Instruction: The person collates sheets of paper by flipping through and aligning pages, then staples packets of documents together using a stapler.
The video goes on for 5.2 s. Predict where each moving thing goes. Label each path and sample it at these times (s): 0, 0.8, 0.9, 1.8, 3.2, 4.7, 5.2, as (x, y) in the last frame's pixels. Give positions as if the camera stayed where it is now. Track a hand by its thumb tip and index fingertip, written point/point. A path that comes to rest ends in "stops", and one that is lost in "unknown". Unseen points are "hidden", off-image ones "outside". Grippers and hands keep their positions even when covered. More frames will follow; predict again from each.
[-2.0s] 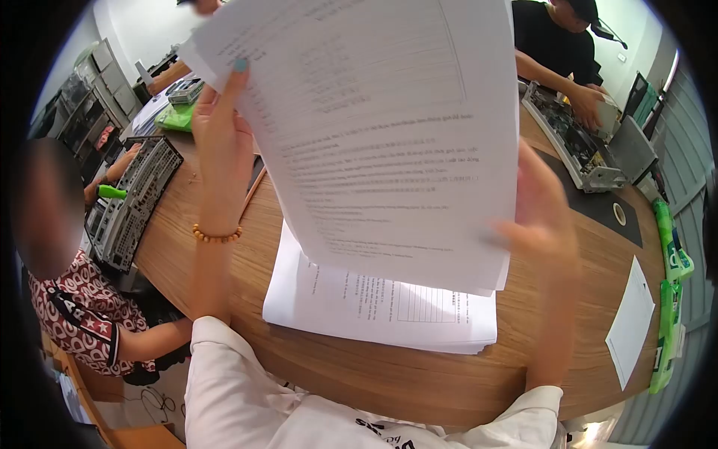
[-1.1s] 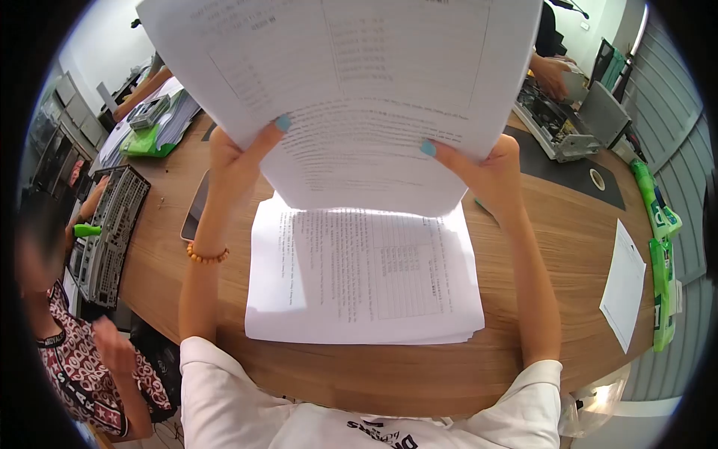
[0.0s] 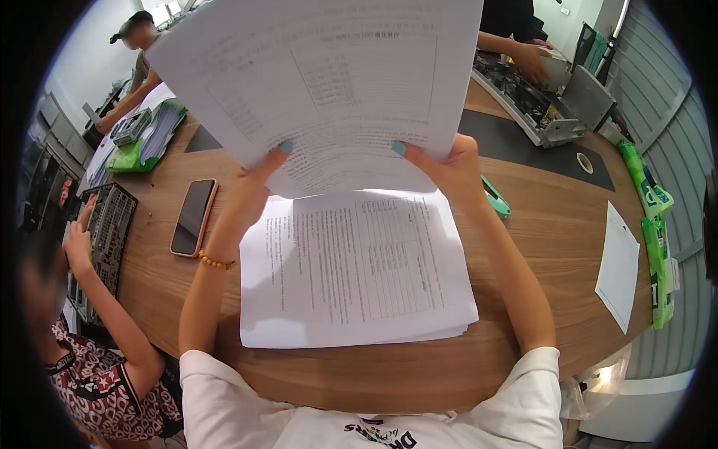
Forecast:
teal stapler: (496, 200) (496, 200) (496, 200) (496, 200) (496, 200) (477, 218) (449, 231)
packet of printed white sheets: (337, 101) (362, 118) (358, 110) (330, 276) (348, 287) (346, 301) (347, 300)
left hand: (288, 149)/(279, 127) (302, 207)/(308, 194) (297, 212)/(303, 199) (247, 263)/(256, 255) (376, 207)/(384, 183) (384, 227)/(396, 216) (388, 227)/(400, 217)
right hand: (399, 151)/(400, 138) (413, 211)/(415, 187) (414, 216)/(415, 192) (393, 207)/(377, 199) (446, 285)/(444, 208) (480, 230)/(479, 199) (452, 246)/(449, 220)

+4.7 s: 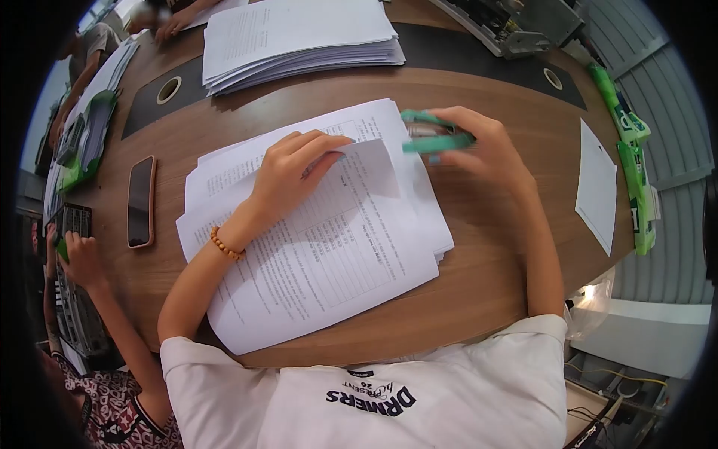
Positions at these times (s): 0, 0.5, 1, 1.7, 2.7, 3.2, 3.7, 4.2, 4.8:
teal stapler: (438, 135) (406, 152) (405, 146) (457, 115) (460, 121) stops
packet of printed white sheets: (309, 247) (309, 246) (309, 244) (310, 221) (150, 171) (262, 39) (296, 29) stops
packet of printed white sheets: (348, 123) (348, 123) (348, 123) (348, 123) (348, 123) (348, 123) (348, 123) (348, 123) (325, 206)
left hand: (332, 159)/(343, 144) (335, 158)/(347, 145) (368, 166)/(372, 140) (317, 112)/(324, 98) (68, 112)/(67, 96) (136, 96)/(158, 69) (149, 79)/(156, 68) (352, 147)/(344, 105) (335, 124)/(334, 115)
right hand: (442, 148)/(438, 113) (412, 169)/(404, 139) (410, 161)/(407, 138) (456, 129)/(457, 106) (253, 145)/(274, 131) outside outside (381, 146)/(398, 109) (404, 121)/(399, 102)

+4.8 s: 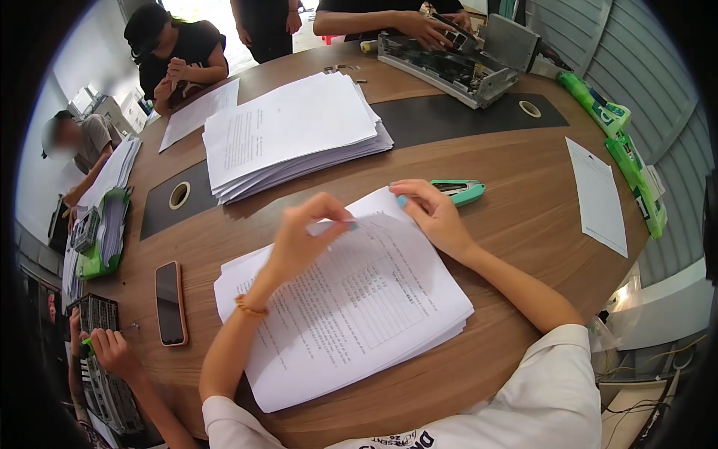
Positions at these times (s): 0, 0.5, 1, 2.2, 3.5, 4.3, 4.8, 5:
packet of printed white sheets: (348, 303) (130, 368) (314, 279) (116, 316) (342, 309) (148, 362) outside (209, 435)
left hand: (342, 227)/(339, 219) (37, 279)/(37, 267) (314, 210)/(309, 202) (44, 265)/(47, 271) (357, 231)/(360, 222) (103, 306)/(104, 304) unknown
right hand: (404, 207)/(395, 190) (386, 233)/(395, 188) (390, 195)/(392, 191) (391, 205)/(395, 194) (390, 191)/(396, 194) (396, 221)/(387, 200) (391, 203)/(384, 196) (319, 220)/(320, 209)

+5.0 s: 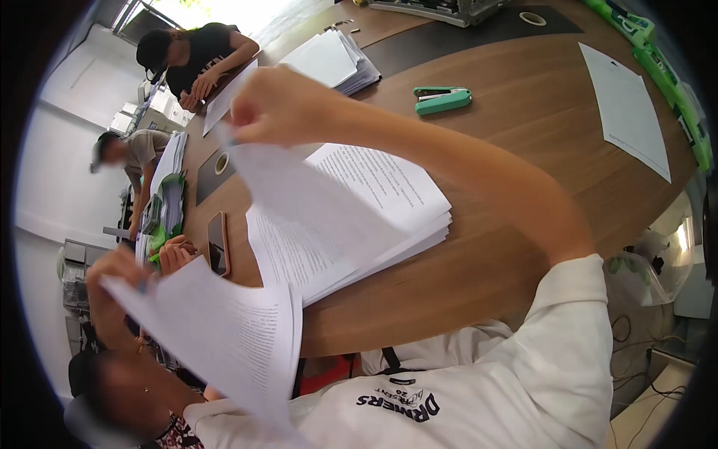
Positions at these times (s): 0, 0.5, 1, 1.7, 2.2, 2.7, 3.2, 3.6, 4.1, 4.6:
packet of printed white sheets: (219, 331) (202, 277) (167, 297) (198, 308) (237, 243) (228, 222) (217, 342) (220, 274) (246, 180) (216, 119)
left hand: (134, 285)/(130, 290) (89, 301)/(101, 295) (95, 312)/(105, 307) (115, 291)/(118, 286) (163, 235)/(156, 228) (194, 248)/(186, 253) (154, 337)/(154, 341) (184, 244)/(175, 245) (196, 145)/(194, 131) (138, 141)/(121, 132)
right hand: (241, 138)/(252, 133) (340, 112)/(342, 87) (375, 128)/(380, 121) (265, 100)/(265, 90) (159, 161)/(168, 142) (160, 161)/(170, 148) (308, 32)/(314, 27) (158, 160)/(148, 148) (188, 115)/(178, 84) (293, 65)/(298, 40)

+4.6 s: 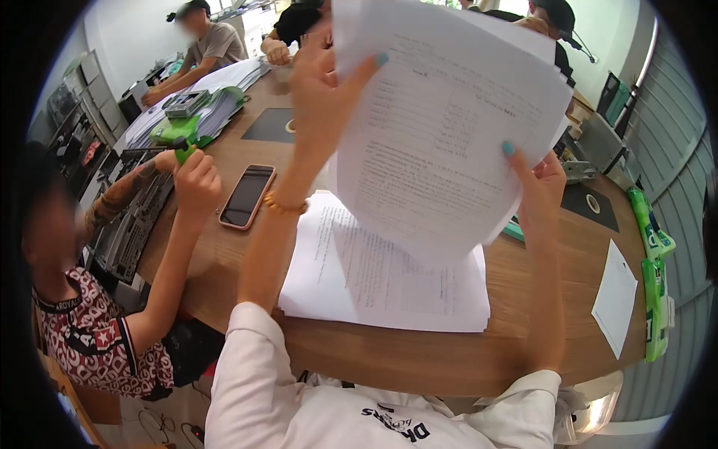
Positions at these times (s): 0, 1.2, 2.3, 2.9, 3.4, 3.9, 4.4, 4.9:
packet of printed white sheets: (443, 129) (421, 122) (421, 137) (404, 143) (439, 126) (439, 133) (440, 137) (444, 141)
left hand: (385, 61)/(365, 27) (365, 170)/(364, 154) (365, 201)/(368, 190) (364, 160)/(367, 153) (372, 182)/(376, 166) (376, 190)/(383, 178) (378, 196)/(383, 192) (351, 120)/(365, 107)
right hand: (507, 153)/(514, 137) (478, 193)/(480, 179) (460, 208)/(455, 198) (450, 210)/(455, 189) (469, 201)/(468, 184) (469, 209)/(471, 190) (461, 216)/(464, 195) (456, 211)/(460, 191)

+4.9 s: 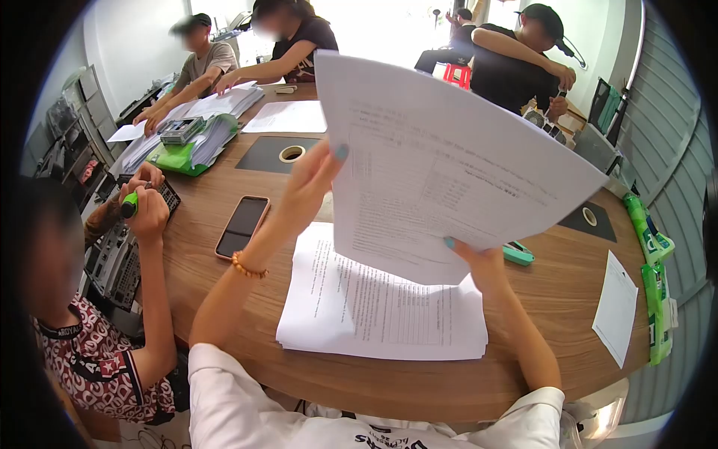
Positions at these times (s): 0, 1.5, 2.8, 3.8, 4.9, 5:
teal stapler: (516, 253) (506, 243) (446, 237) (501, 252) stops
packet of printed white sheets: (438, 174) (362, 305) (362, 309) (437, 95) (414, 152) (414, 152)
left hand: (342, 159)/(356, 144) (404, 233)/(416, 221) (422, 247)/(423, 230) (293, 178)/(294, 164) (432, 264)/(437, 236) (431, 263)/(439, 234)
right hand: (451, 242)/(455, 222) (498, 240)/(506, 215) (445, 251)/(442, 231) (430, 113)/(405, 96) (453, 292)/(470, 259) (452, 291)/(467, 260)

